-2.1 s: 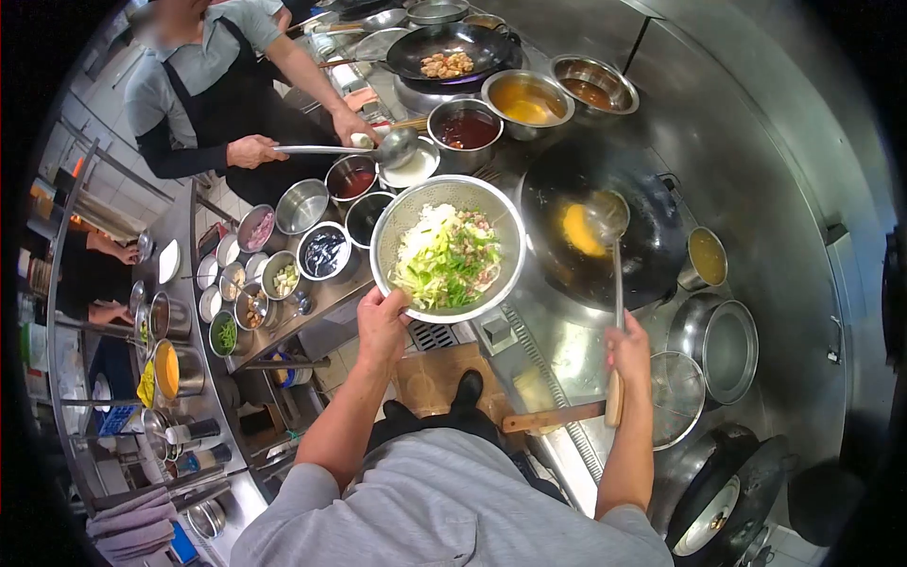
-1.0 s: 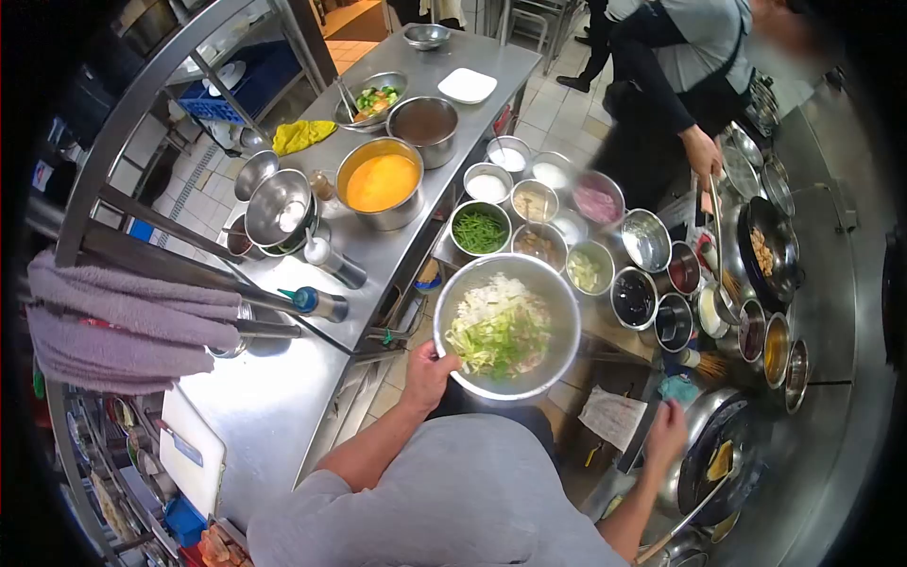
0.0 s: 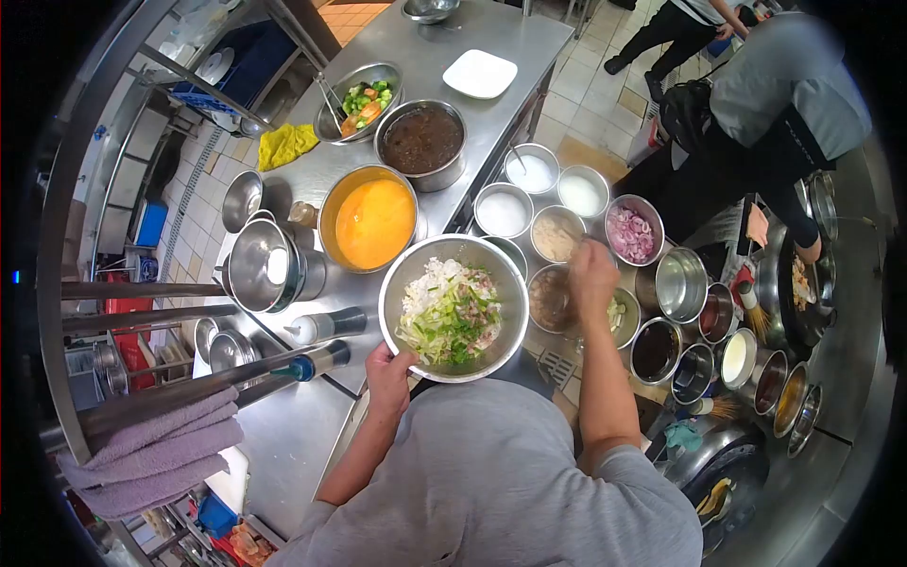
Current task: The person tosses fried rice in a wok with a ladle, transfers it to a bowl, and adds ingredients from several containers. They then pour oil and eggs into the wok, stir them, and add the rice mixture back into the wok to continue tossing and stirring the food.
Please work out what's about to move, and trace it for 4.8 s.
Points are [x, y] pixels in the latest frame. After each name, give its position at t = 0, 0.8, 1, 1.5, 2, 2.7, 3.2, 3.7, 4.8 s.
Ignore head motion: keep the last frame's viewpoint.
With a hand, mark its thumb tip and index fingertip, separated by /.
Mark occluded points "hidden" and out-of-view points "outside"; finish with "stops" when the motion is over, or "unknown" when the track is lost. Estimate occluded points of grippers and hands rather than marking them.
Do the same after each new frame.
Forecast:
steel colander bowl: [453, 308] [479, 267] [478, 266] [473, 272] [483, 253] [475, 271] [472, 269] [472, 260] [467, 265]
small metal seasoning spoon: [567, 235] [577, 267] [597, 216] [586, 198] [592, 201] [527, 172] [528, 176] [565, 213] [540, 183]
left hand: [413, 354]/[415, 338] [439, 307]/[441, 292] [439, 303]/[442, 289] [431, 310]/[433, 299] [444, 289]/[447, 278] [439, 308]/[442, 294] [435, 309]/[438, 293] [435, 297]/[438, 284] [432, 306]/[434, 293]
right hand: [588, 244]/[587, 241] [588, 287]/[582, 279] [611, 239]/[611, 228] [606, 203]/[602, 204] [628, 220]/[620, 218] [539, 178]/[540, 176] [558, 179]/[554, 182] [591, 212]/[583, 212] [571, 193]/[569, 192]

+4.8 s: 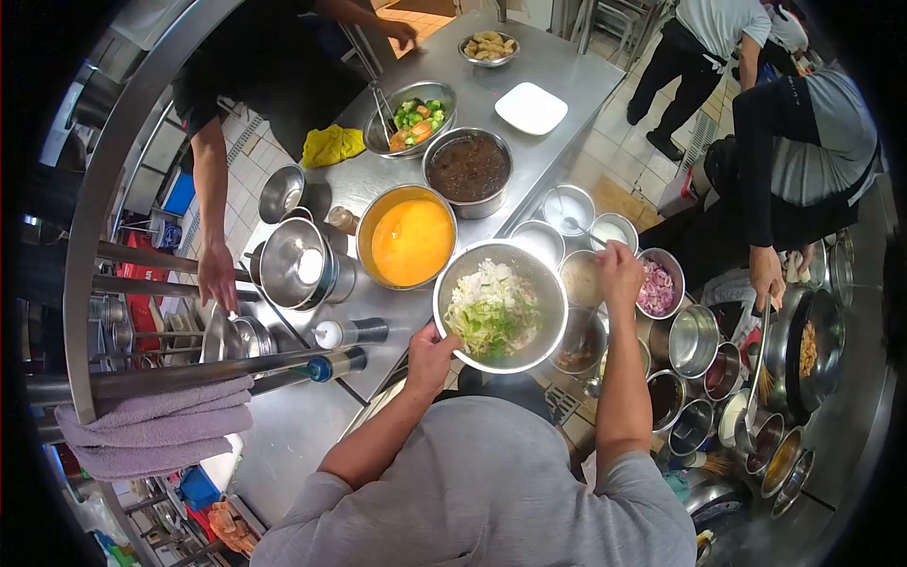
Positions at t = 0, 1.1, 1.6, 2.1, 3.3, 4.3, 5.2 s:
steel colander bowl: [500, 305] [486, 359] [553, 457] [648, 545] [694, 547] outside outside
long steel ladle with wooden grip: [693, 564] [693, 564] outside outside outside outside outside
small metal seasoning spoon: [584, 231] [551, 262] [551, 262] [551, 262] [551, 262] hidden hidden
left hand: [459, 340]/[463, 327] [439, 388]/[446, 371] [490, 466]/[504, 454] [619, 555]/[629, 541] [683, 535]/[690, 529] [740, 564]/[743, 560] outside
right hand: [613, 246]/[611, 244] [564, 312]/[575, 297] outside outside outside outside outside

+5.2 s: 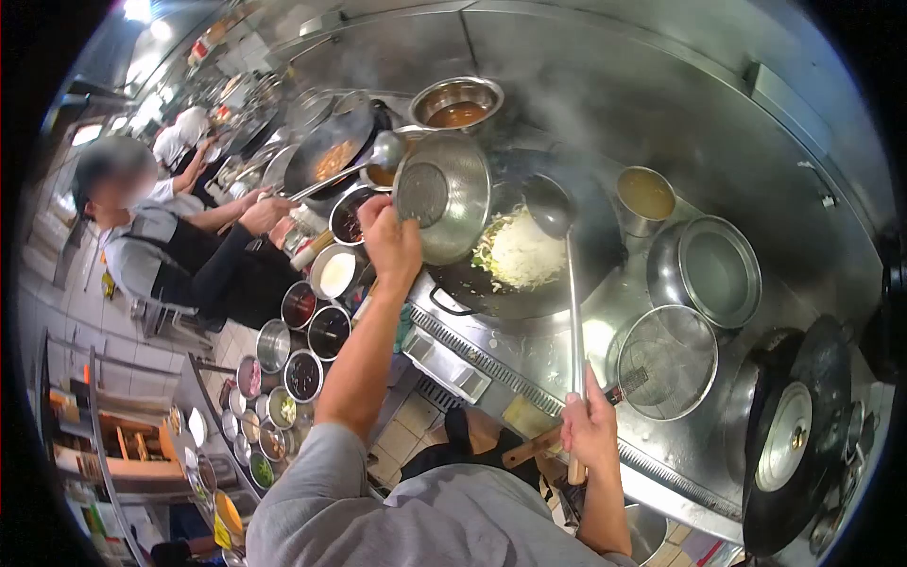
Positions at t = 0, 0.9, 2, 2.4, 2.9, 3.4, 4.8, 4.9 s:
steel colander bowl: [442, 197] outside hidden hidden hidden hidden hidden hidden
long steel ladle with wooden grip: [574, 305] [520, 277] [511, 296] [517, 263] [495, 262] [463, 362] [466, 339] [481, 315]
teal cloth: [398, 322] [398, 322] [398, 322] [399, 317] [402, 327] [448, 301] [451, 318] [454, 310]
left hand: [406, 222]/[405, 212] outside [386, 414]/[365, 389] [394, 337]/[381, 305] [370, 304]/[390, 309] [433, 281]/[438, 295] [439, 314]/[440, 313] [446, 303]/[446, 304]
right hand: [568, 394]/[579, 364] [559, 312]/[548, 315] [528, 345]/[541, 317] [527, 325]/[540, 299] [482, 328]/[513, 302] [438, 446]/[468, 421] [436, 429]/[474, 394] [467, 375]/[493, 349]

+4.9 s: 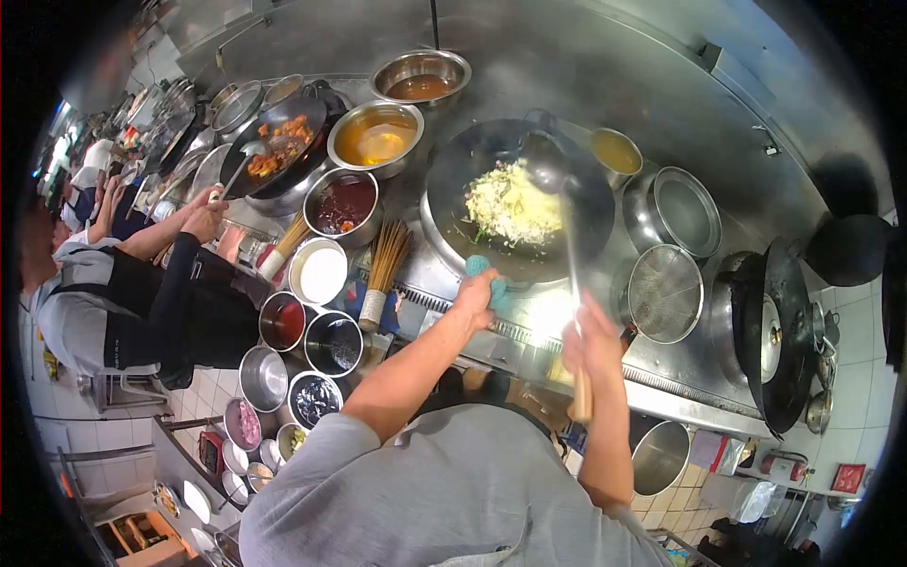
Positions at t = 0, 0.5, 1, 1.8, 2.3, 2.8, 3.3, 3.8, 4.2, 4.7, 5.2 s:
long steel ladle with wooden grip: [572, 262] [564, 250] [546, 233] [566, 222] [558, 237] [541, 256] [548, 281] [538, 217] [543, 312] [546, 279] [552, 279]
black wok: [520, 200] [518, 196] [518, 196] [518, 196] [518, 196] [518, 196] [518, 196] [515, 192] [516, 207] [503, 245] [506, 224]
teal cloth: [488, 282] [409, 307] [411, 308] [410, 308] [409, 308] [408, 309] [409, 311] [481, 287] [489, 292] [455, 358] [464, 343]
left hand: [499, 270]/[499, 272] [420, 315]/[405, 295] [418, 321]/[405, 299] unknown
right hand: [582, 312]/[581, 291] [571, 284]/[573, 272] [549, 274]/[557, 248] [573, 258]/[574, 244] [571, 274]/[570, 266] [542, 298]/[547, 285] [563, 318]/[559, 308] [546, 262]/[558, 235] [565, 395]/[572, 359] [551, 358]/[569, 324] [545, 355]/[567, 322]

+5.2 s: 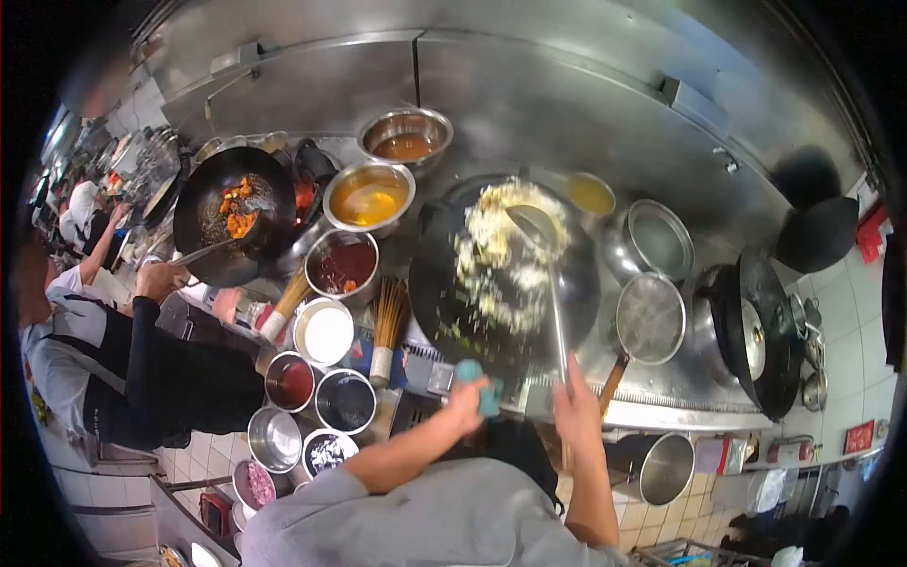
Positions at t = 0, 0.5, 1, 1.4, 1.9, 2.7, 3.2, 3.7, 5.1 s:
long steel ladle with wooden grip: [557, 319] [548, 281] [575, 284] [560, 294] [552, 276] [564, 305] [535, 258] [556, 263] [566, 292]
black wok: [503, 275] [509, 251] stops
teal cloth: [479, 387] [479, 337] [511, 442] [521, 439] [522, 437] [521, 438] [521, 436] [521, 436] [489, 441]
left hand: [494, 370]/[492, 361] [483, 321]/[484, 326] [519, 431]/[516, 430] [522, 427]/[515, 422] [523, 421]/[514, 417] [521, 411]/[510, 406] [520, 411]/[509, 407] [520, 412]/[508, 407] [508, 434]/[505, 431]
right hand: [560, 385]/[573, 354] [557, 324]/[560, 304] [592, 334]/[591, 316] [580, 338]/[579, 320] [564, 317]/[566, 297] [587, 343]/[583, 331] [546, 293]/[548, 272] [577, 297]/[575, 285] [586, 318]/[582, 303]

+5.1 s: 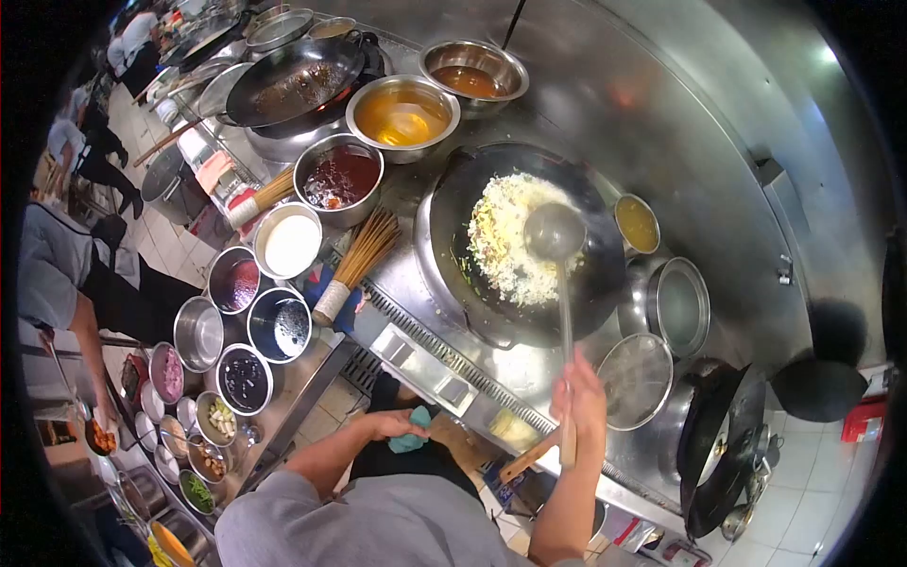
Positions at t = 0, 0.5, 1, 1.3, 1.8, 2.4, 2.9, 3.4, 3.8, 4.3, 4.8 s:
long steel ladle with wooden grip: [567, 323] [549, 297] [534, 406] [554, 338] [587, 360] [560, 323] [525, 316] [547, 305] [577, 329] [543, 341] [562, 274]
black wok: [527, 244] [534, 246] [525, 260] [508, 279] [510, 272] [528, 239] stops
teal cloth: [411, 431] [477, 336] [456, 359] [425, 407] [429, 390] [404, 309] [380, 313] [380, 313] [379, 311] [378, 312] [468, 326]
left hand: [433, 434]/[432, 427] [485, 304]/[492, 323] [466, 351]/[471, 350] [445, 392]/[451, 374] [446, 373]/[446, 360] [424, 312]/[410, 289] [389, 323]/[377, 301] [386, 324]/[378, 299] [386, 323]/[377, 299] [387, 320]/[375, 298] [465, 293]/[472, 315]
right hand: [573, 365]/[578, 343] [553, 353]/[564, 320] [534, 483]/[555, 448] [530, 426]/[557, 398] [545, 455]/[579, 415] [543, 364]/[560, 338] [530, 357]/[539, 335] [543, 339]/[554, 321] [569, 365]/[582, 342] [546, 386]/[555, 363] [551, 311]/[565, 289]

